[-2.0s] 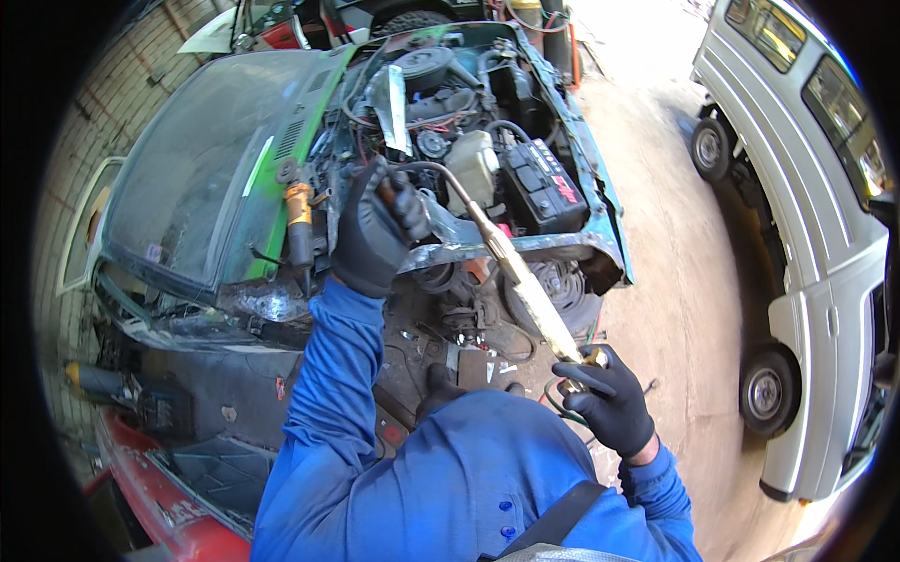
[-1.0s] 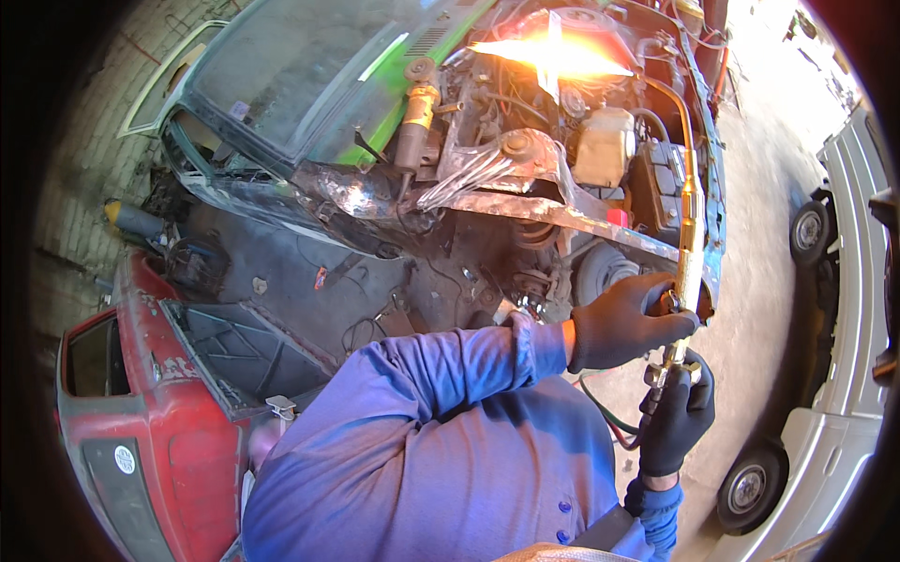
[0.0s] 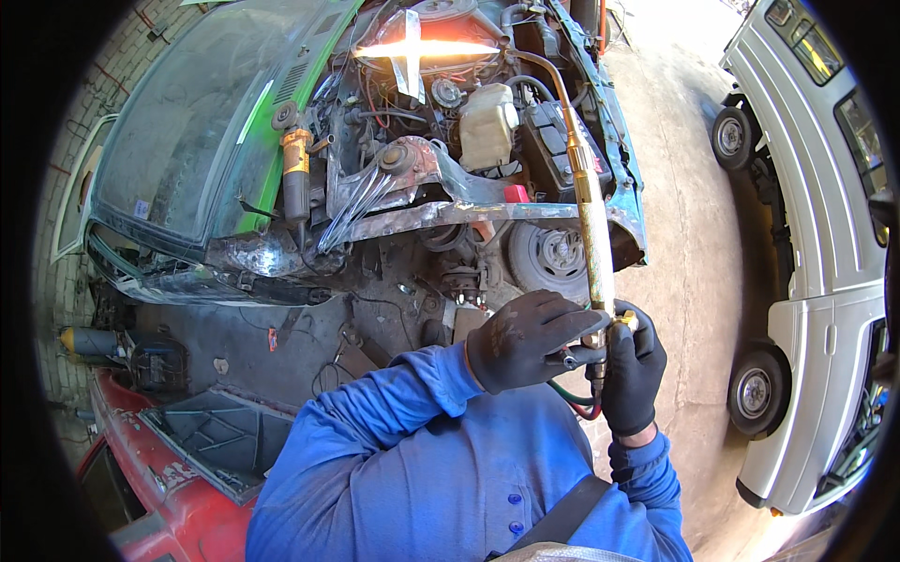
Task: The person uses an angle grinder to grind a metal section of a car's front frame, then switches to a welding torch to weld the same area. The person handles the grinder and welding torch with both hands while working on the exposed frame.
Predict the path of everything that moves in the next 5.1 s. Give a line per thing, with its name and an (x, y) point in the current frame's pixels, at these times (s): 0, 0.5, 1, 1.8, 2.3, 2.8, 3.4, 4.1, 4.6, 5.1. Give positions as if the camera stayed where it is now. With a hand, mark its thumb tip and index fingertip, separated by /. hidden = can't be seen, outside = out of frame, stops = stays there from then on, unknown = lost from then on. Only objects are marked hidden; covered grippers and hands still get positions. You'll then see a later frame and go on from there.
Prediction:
brass gas welding torch: (595, 239) (596, 242) (594, 240) (620, 251) (584, 264) (559, 258) (535, 299) (511, 291) (505, 296) (503, 296)
coil of filler wire: (357, 205) (357, 205) (357, 205) (395, 183) (399, 185) (354, 259) (346, 319) stops
left hand: (588, 359)/(604, 317) (588, 359)/(606, 318) (584, 358)/(605, 321) (411, 179)/(398, 160) (397, 204)/(379, 169) (326, 240)/(336, 206) (324, 284)/(339, 262) (328, 285)/(345, 260) stops
right hand: (617, 325)/(607, 306) (617, 327)/(607, 309) (615, 327)/(605, 309) (637, 341)/(624, 311) (582, 358)/(593, 319) (532, 351)/(582, 339) (518, 414)/(549, 363) (483, 399)/(522, 354) (477, 401)/(517, 361) (477, 399)/(515, 358)

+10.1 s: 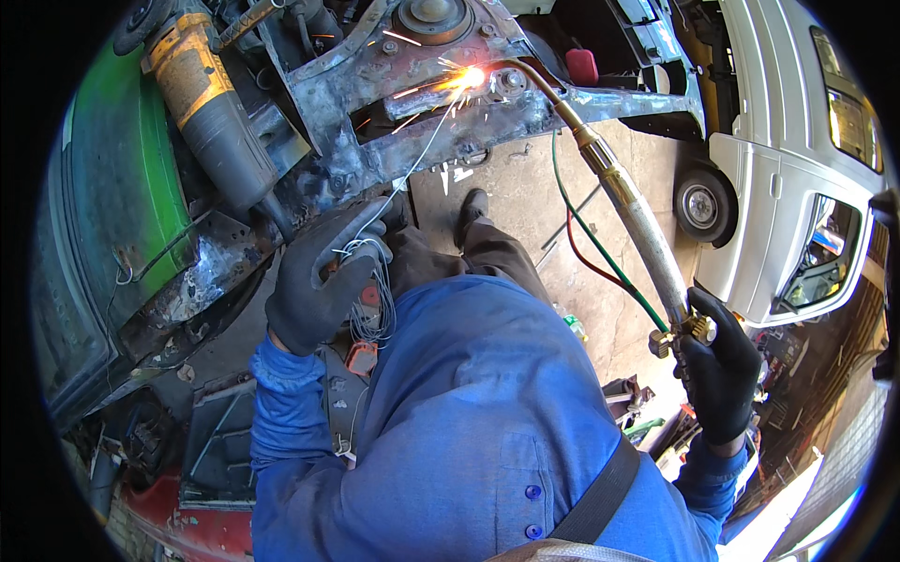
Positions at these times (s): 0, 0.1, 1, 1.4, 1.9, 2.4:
brass gas welding torch: (633, 215) (633, 216) (630, 215) (687, 201) (670, 201) (639, 202)
coil of filler wire: (370, 278) (370, 278) (373, 278) (359, 301) (367, 293) (368, 284)
left hand: (365, 259)/(372, 201) (365, 258)/(373, 201) (368, 258)/(375, 204) (335, 279)/(341, 208) (360, 273)/(357, 213) (366, 264)/(363, 207)
right hand: (681, 353)/(688, 297) (681, 354)/(689, 298) (677, 350)/(685, 297) (716, 351)/(712, 297) (708, 335)/(712, 288) (687, 332)/(694, 281)

